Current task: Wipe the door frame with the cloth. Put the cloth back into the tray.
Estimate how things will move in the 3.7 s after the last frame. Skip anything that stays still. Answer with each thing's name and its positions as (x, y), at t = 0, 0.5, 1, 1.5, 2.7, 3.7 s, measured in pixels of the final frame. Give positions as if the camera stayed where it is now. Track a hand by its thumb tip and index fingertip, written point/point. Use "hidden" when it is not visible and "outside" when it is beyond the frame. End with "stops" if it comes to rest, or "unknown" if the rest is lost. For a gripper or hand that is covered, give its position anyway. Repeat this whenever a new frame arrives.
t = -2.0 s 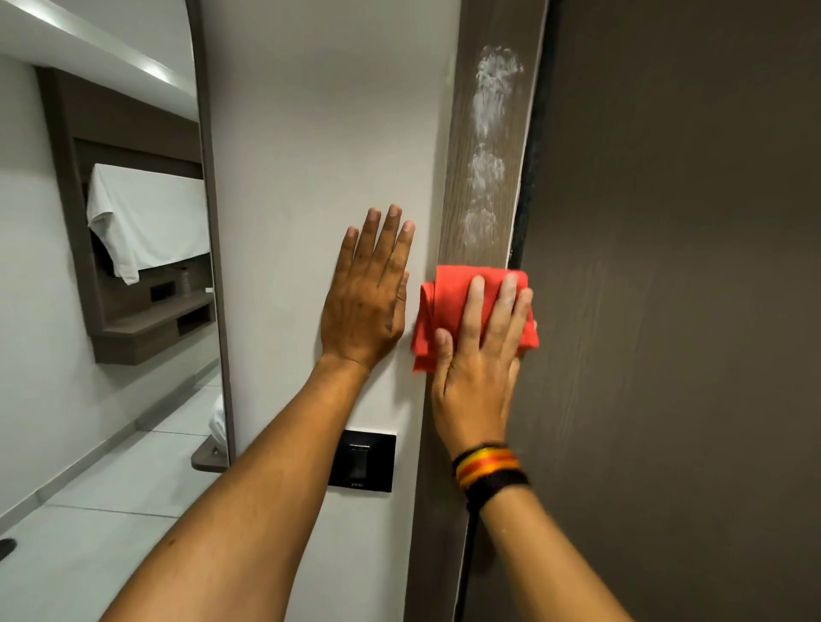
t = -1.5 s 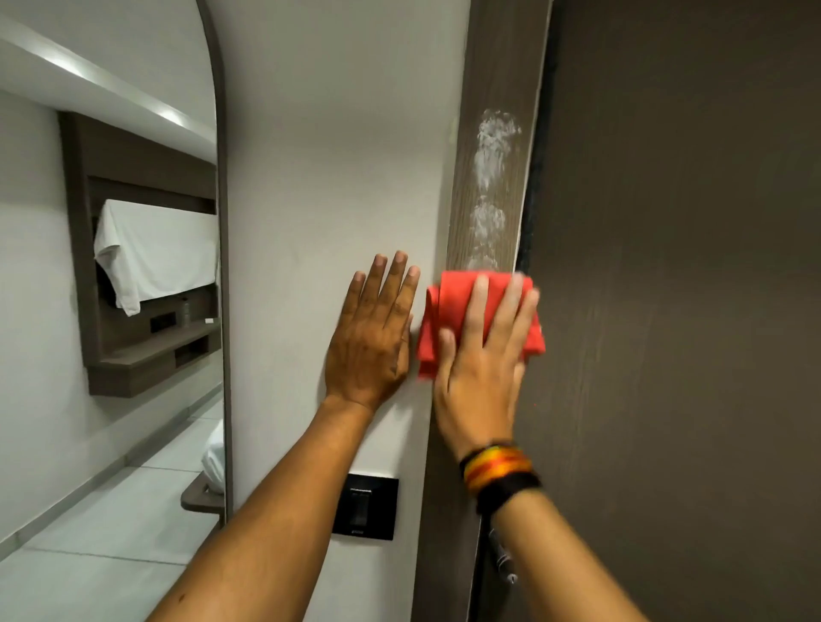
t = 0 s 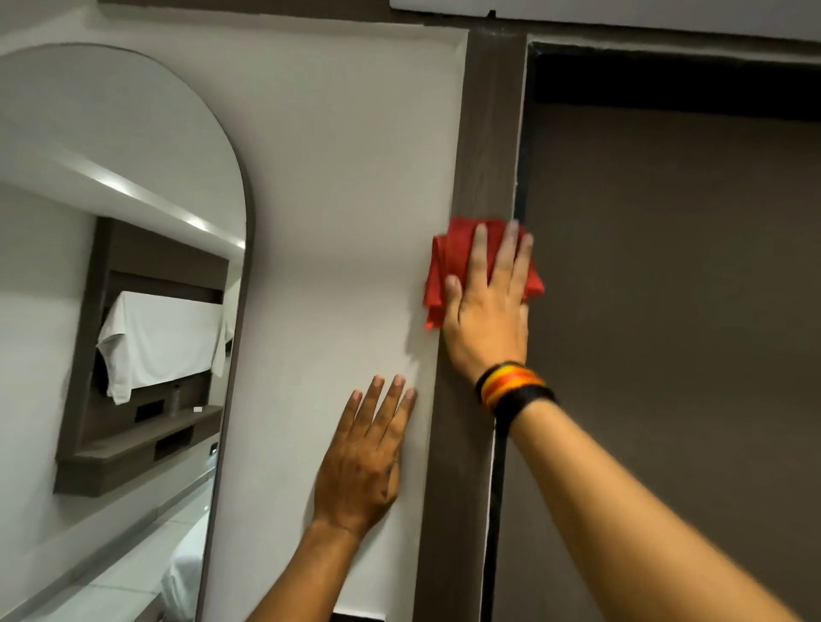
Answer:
folded red cloth: (482, 269) (487, 227) (491, 165) (461, 502) outside hidden
left hand: (384, 440)/(403, 389) (390, 436)/(404, 389) (389, 437)/(403, 392) (387, 438)/(403, 391) outside unknown
right hand: (453, 276)/(486, 226) (459, 238)/(493, 190) (470, 177)/(499, 129) (427, 527)/(465, 475) outside unknown

